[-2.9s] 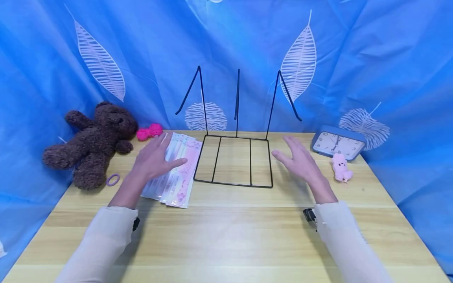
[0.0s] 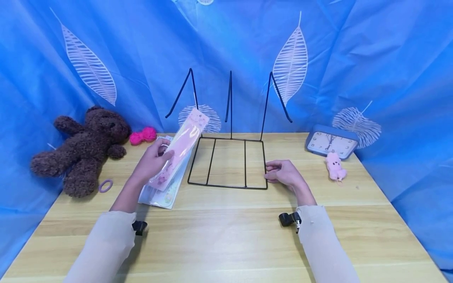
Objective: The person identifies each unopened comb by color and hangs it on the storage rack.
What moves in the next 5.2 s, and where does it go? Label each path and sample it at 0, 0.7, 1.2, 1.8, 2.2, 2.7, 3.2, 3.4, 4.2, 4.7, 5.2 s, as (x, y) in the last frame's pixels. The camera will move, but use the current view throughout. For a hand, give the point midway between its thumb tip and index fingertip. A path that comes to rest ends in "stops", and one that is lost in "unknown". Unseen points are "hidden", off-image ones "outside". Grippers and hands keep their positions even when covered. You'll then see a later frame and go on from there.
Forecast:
pink comb in pink packaging: (180, 148) (187, 141) (193, 146) (202, 142) (203, 141) (206, 140) (216, 137) (219, 134) (224, 123) (225, 116) (225, 112)
left hand: (170, 148) (172, 148) (174, 154) (181, 150) (182, 149) (189, 147) (202, 143) (205, 141) (212, 130) (215, 122) (216, 118)

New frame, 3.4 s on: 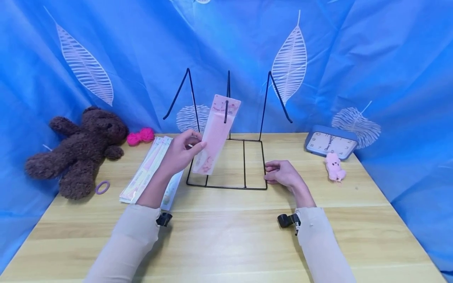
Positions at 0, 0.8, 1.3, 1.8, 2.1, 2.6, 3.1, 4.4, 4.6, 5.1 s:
pink comb in pink packaging: (217, 134) (222, 124) (223, 117) (223, 112) (226, 109) stops
pale green packaged comb: (170, 180) (170, 180) (170, 180) (170, 180) (170, 180) (170, 180) (170, 180) (170, 180) (169, 176) (165, 169)
left hand: (203, 142) (210, 131) (213, 123) (214, 118) (211, 119) (197, 130) (181, 143) (172, 160) (170, 159) (165, 156)

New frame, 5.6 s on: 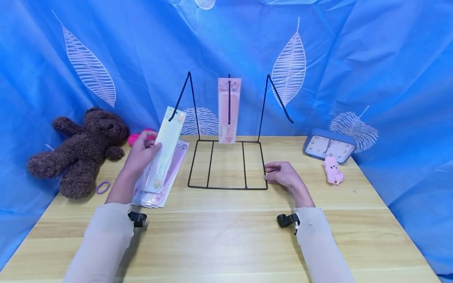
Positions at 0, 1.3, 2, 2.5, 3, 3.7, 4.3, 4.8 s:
pale green packaged comb: (163, 149) (143, 144) (152, 145) (157, 142) (175, 138) (187, 128) (189, 120) (188, 114)
left hand: (157, 139) (130, 141) (139, 142) (145, 141) (162, 138) (175, 126) (178, 117) (176, 118)

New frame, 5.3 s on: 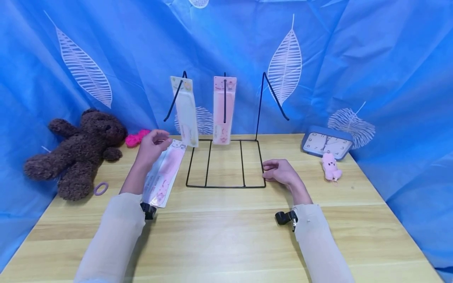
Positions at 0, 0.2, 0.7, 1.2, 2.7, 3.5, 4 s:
pink comb in cartoon packaging: (168, 173) (168, 173) (168, 173) (169, 173) (150, 154) (144, 146) (160, 153)
left hand: (168, 136) (167, 142) (166, 151) (167, 157) (145, 141) (135, 140) (151, 147)

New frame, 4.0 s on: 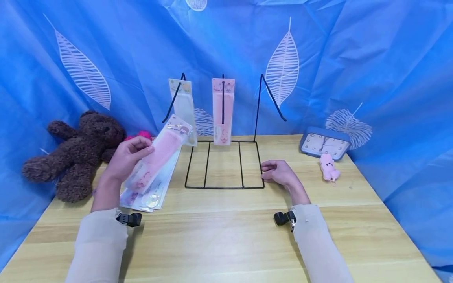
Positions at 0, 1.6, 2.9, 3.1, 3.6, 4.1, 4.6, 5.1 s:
pink comb in cartoon packaging: (159, 153) (196, 145) (218, 129) (221, 127) (223, 120) (223, 114) stops
left hand: (150, 148) (185, 140) (209, 125) (211, 122) (213, 116) (212, 119) (202, 133) (183, 141)

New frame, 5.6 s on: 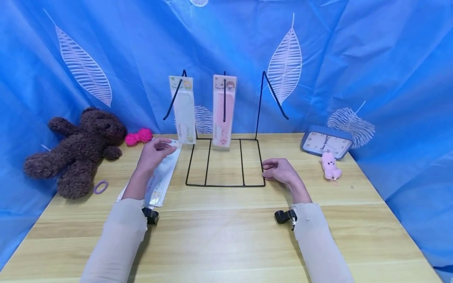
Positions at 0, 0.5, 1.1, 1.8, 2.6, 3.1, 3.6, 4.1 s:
pale green packaged comb: (163, 173) (163, 173) (163, 172) (155, 164) (143, 137) (139, 131) (138, 135) (147, 142)
left hand: (171, 144) (166, 150) (162, 155) (150, 150) (134, 128) (128, 126) (128, 131) (136, 139)

